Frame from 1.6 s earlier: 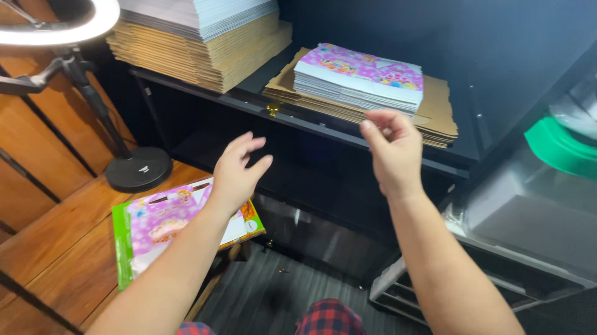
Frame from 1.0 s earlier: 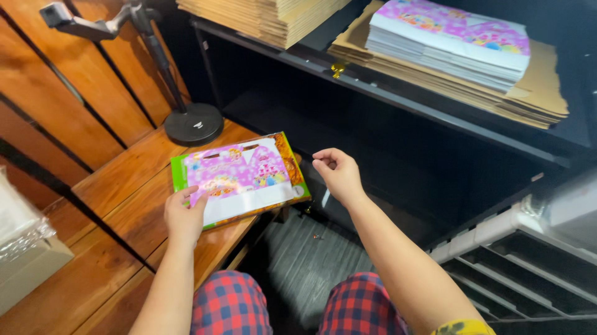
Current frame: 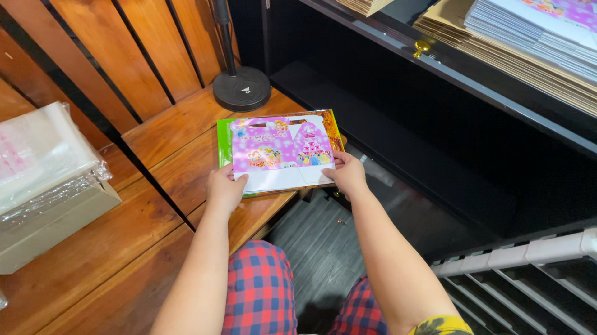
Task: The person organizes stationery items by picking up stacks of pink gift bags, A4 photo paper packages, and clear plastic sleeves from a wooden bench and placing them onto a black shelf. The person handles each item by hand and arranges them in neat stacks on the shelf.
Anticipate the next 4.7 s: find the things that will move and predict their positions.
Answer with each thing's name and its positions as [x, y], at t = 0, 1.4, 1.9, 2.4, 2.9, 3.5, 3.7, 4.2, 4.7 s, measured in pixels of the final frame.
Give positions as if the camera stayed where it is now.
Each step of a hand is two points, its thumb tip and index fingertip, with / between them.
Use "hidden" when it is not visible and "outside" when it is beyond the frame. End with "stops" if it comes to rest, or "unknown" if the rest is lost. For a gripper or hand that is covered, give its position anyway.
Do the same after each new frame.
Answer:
pink princess gift bag: [282, 154] [278, 152] [279, 150] [296, 114] [495, 9] outside outside outside [577, 11]
left hand: [248, 178]/[232, 167] [244, 175]/[231, 164] [237, 171]/[227, 158] [236, 159]/[212, 130] [412, 76]/[392, 2] outside outside [527, 0]/outside [513, 14]/outside
right hand: [323, 172]/[334, 156] [324, 172]/[332, 153] [325, 166]/[330, 146] [365, 147]/[370, 118] outside outside outside outside outside

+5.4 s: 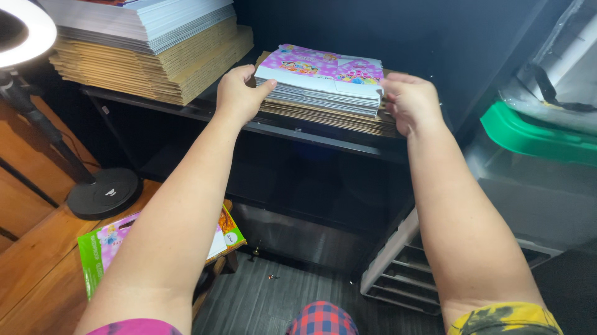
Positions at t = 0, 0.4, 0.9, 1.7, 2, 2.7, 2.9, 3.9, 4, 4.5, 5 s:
pink princess gift bag: [114, 236] [114, 236] [114, 236] [158, 243] [160, 242] [160, 242] [158, 242] [157, 246] [158, 245] [135, 235] [158, 128]
left hand: [276, 83]/[254, 70] [215, 142]/[203, 120] [126, 262]/[114, 256] [127, 285]/[102, 283] [128, 287]/[105, 283] [125, 287]/[107, 280] [119, 289]/[102, 280] [115, 296]/[98, 284] [116, 295]/[99, 283] [82, 294]/[67, 278] [103, 206]/[55, 170]
right hand: [375, 84]/[387, 77] [368, 81]/[371, 65] [250, 174]/[251, 164] [206, 249]/[219, 222] [214, 247]/[221, 224] [216, 247]/[221, 224] [217, 244]/[220, 222] [218, 241]/[219, 227] [218, 241]/[219, 226] [198, 231]/[203, 208] [265, 150]/[266, 123]

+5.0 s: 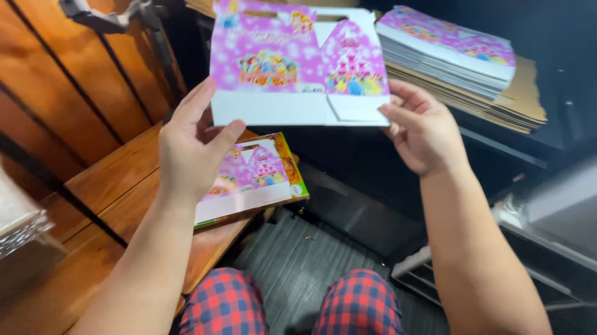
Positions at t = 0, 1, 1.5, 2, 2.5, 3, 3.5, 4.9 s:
pink princess gift bag: [298, 63] [448, 17] [445, 30] [438, 37] stops
left hand: [238, 125]/[209, 84] [393, 31]/[379, 3] [392, 41]/[379, 15] [398, 40]/[382, 23] [403, 43]/[383, 25] [374, 64]/[360, 39] [236, 170]/[231, 158] [198, 211]/[184, 201]
right hand: [378, 108]/[384, 81] [518, 52]/[531, 37] [508, 59]/[518, 46] [500, 66]/[507, 60] [500, 64]/[507, 60] [529, 56]/[541, 43] [369, 131]/[372, 121] [281, 196]/[287, 177]

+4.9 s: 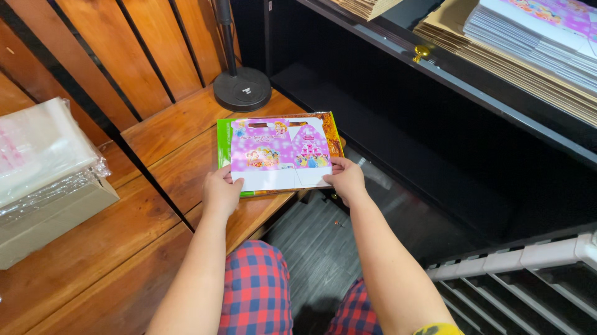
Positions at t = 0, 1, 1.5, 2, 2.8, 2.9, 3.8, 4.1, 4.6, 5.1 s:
pink princess gift bag: [280, 154] [280, 153] [280, 152] [282, 147] [301, 115] [322, 97] outside outside outside outside
left hand: [241, 181]/[227, 169] [242, 173]/[233, 163] [241, 174]/[230, 161] [240, 172]/[230, 158] [237, 146]/[214, 122] [250, 138]/[222, 106] outside outside outside [510, 12]/outside
right hand: [323, 179]/[332, 160] [323, 181]/[333, 163] [323, 175]/[333, 165] [332, 167]/[335, 159] [363, 149]/[369, 128] [388, 139]/[394, 116] outside outside outside outside

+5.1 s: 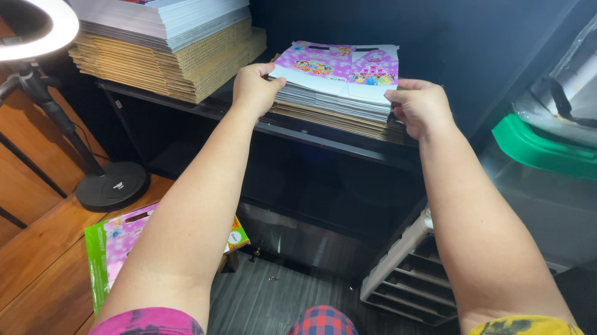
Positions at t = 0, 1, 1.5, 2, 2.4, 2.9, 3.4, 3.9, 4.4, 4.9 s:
pink princess gift bag: [126, 236] [126, 236] [126, 236] [126, 236] [150, 249] [148, 251] [144, 251] [141, 253] [128, 253] [72, 225]
left hand: [285, 80]/[273, 66] [265, 95]/[255, 74] [177, 252]/[167, 237] [131, 298]/[111, 287] [141, 295]/[116, 285] [122, 295]/[106, 286] [118, 292]/[108, 282] [118, 292]/[94, 282] [112, 296]/[92, 285] [61, 286]/[26, 262]
right hand: [385, 94]/[389, 83] [416, 76]/[428, 67] [340, 147]/[346, 136] [234, 237]/[237, 223] [226, 244]/[235, 231] [224, 248]/[229, 234] [225, 243]/[226, 229] [221, 251]/[225, 233] [217, 249]/[220, 232] [219, 221]/[221, 195]

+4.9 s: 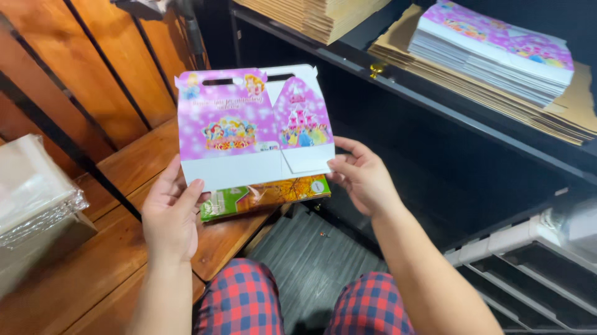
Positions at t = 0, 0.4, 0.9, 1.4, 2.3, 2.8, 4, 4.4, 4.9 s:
pink princess gift bag: [255, 128] [374, 45] outside [545, 8] [518, 34] [509, 38] [503, 45] stops
green and orange A4 photo paper pack: [264, 195] [264, 195] [264, 195] [264, 195] [264, 195] [264, 195] [264, 195] [264, 195] [259, 176]
left hand: [202, 181]/[178, 154] [275, 101]/[247, 67] outside [451, 18]/outside [440, 36]/[424, 20] [441, 39]/[423, 26] [273, 180]/[272, 174] [199, 216]/[196, 211] [208, 216]/[203, 211]
right hand: [327, 164]/[332, 140] [438, 110]/[449, 76] [585, 67]/outside [586, 67]/outside [562, 76]/[570, 64] [562, 78]/[565, 74] [421, 155]/[423, 149] [341, 188]/[343, 182] [314, 191]/[323, 187]

